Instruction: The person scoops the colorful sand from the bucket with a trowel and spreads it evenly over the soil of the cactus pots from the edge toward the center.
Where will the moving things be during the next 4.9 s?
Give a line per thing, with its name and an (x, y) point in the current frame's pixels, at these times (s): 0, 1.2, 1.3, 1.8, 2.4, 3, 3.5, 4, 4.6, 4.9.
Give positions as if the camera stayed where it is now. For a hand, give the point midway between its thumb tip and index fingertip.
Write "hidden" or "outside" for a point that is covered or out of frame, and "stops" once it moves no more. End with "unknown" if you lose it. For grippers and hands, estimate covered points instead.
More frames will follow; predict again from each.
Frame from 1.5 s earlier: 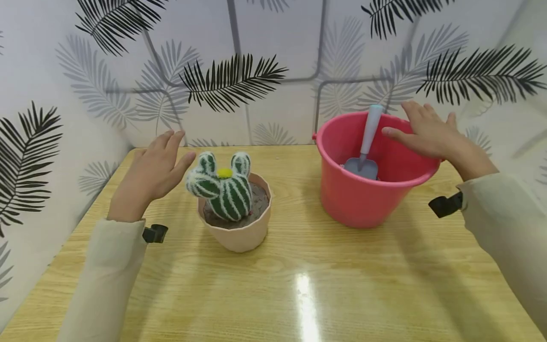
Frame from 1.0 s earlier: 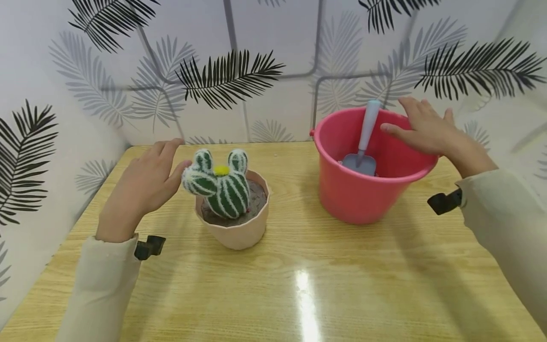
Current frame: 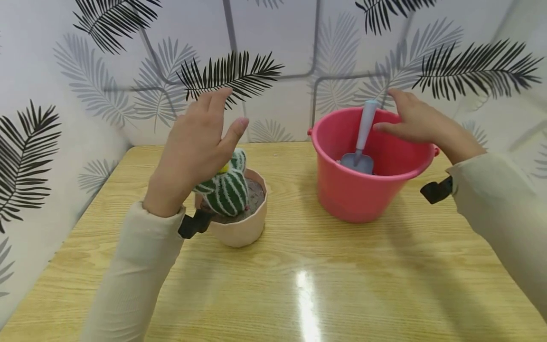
light blue plastic trowel: (360, 148) (360, 148) (360, 148) (360, 148) (360, 148) (361, 149) (362, 151) (363, 151) (366, 148) (370, 140)
left hand: (242, 109) (308, 132) (311, 134) (318, 139) (322, 143) (323, 144) (324, 144) (324, 144) (330, 152) (329, 151)
right hand: (375, 113) (372, 106) (371, 108) (365, 111) (359, 117) (364, 115) (360, 121) (359, 120) (367, 112) (370, 105)

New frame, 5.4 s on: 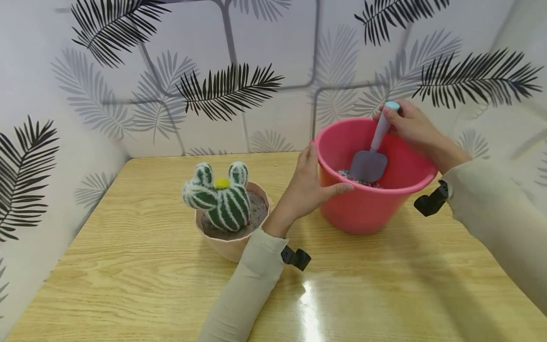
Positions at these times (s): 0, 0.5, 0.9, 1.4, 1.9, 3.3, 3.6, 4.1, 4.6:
light blue plastic trowel: (374, 148) (372, 149) (372, 160) (372, 168) (374, 165) (397, 138) (399, 133) (389, 127) (374, 124)
right hand: (373, 114) (369, 120) (368, 127) (362, 138) (367, 134) (397, 102) (402, 96) (393, 91) (380, 90)

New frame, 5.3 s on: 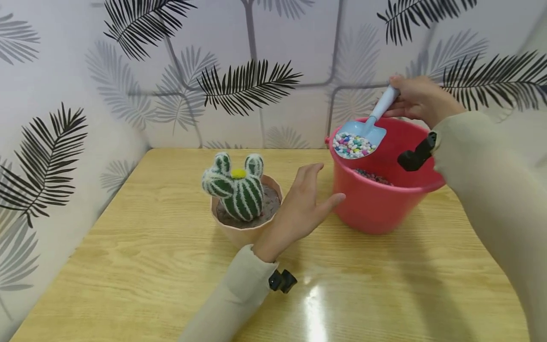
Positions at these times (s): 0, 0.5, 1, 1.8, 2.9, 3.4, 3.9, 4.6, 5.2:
light blue plastic trowel: (372, 121) (358, 119) (340, 121) (316, 124) (296, 133) (291, 139) (291, 140) (288, 145) (289, 145)
left hand: (330, 178) (323, 181) (306, 190) (276, 210) (229, 209) (235, 208) (237, 203) stops
right hand: (379, 88) (368, 86) (351, 89) (327, 93) (312, 99) (307, 102) (307, 103) (300, 106) (302, 105)

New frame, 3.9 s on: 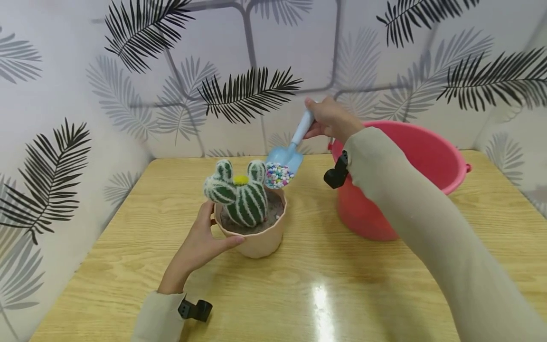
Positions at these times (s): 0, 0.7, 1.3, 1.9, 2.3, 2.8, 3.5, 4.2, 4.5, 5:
light blue plastic trowel: (293, 146) (290, 151) (291, 151) (290, 148) (288, 146) (288, 144) (283, 151) (283, 143) (288, 138) (298, 130)
right hand: (308, 109) (301, 112) (302, 110) (297, 108) (295, 103) (290, 103) (285, 111) (282, 102) (287, 95) (297, 86)

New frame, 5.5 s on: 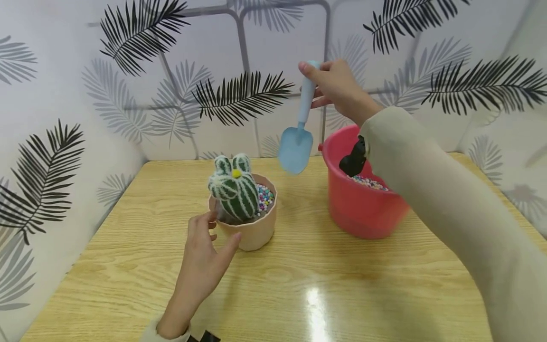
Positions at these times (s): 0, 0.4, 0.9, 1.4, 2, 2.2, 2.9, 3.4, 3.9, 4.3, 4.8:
light blue plastic trowel: (302, 123) (310, 113) (333, 102) (357, 99) (374, 108) (379, 113) (389, 126) (395, 135) (395, 141) (395, 146) (391, 149)
left hand: (235, 220) (250, 224) (273, 223) (288, 218) (302, 210) (305, 207) (316, 196) (324, 185) (331, 182) (335, 176) (337, 173)
right hand: (301, 81) (313, 66) (339, 54) (362, 51) (376, 60) (381, 65) (388, 82) (392, 91) (391, 100) (389, 108) (387, 114)

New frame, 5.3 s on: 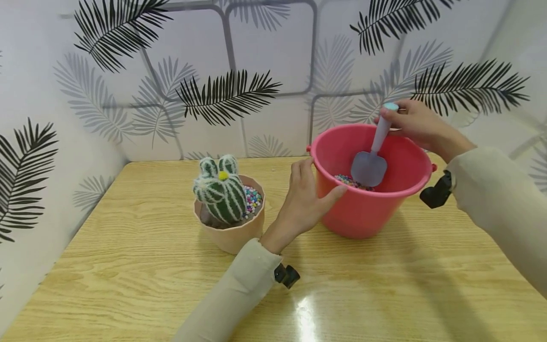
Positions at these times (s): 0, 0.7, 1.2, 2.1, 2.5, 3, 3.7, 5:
light blue plastic trowel: (374, 150) (374, 152) (370, 155) (365, 160) (362, 158) (360, 167) (367, 169) (383, 154)
right hand: (371, 120) (371, 125) (365, 127) (365, 128) (365, 126) (359, 135) (360, 137) (380, 119)

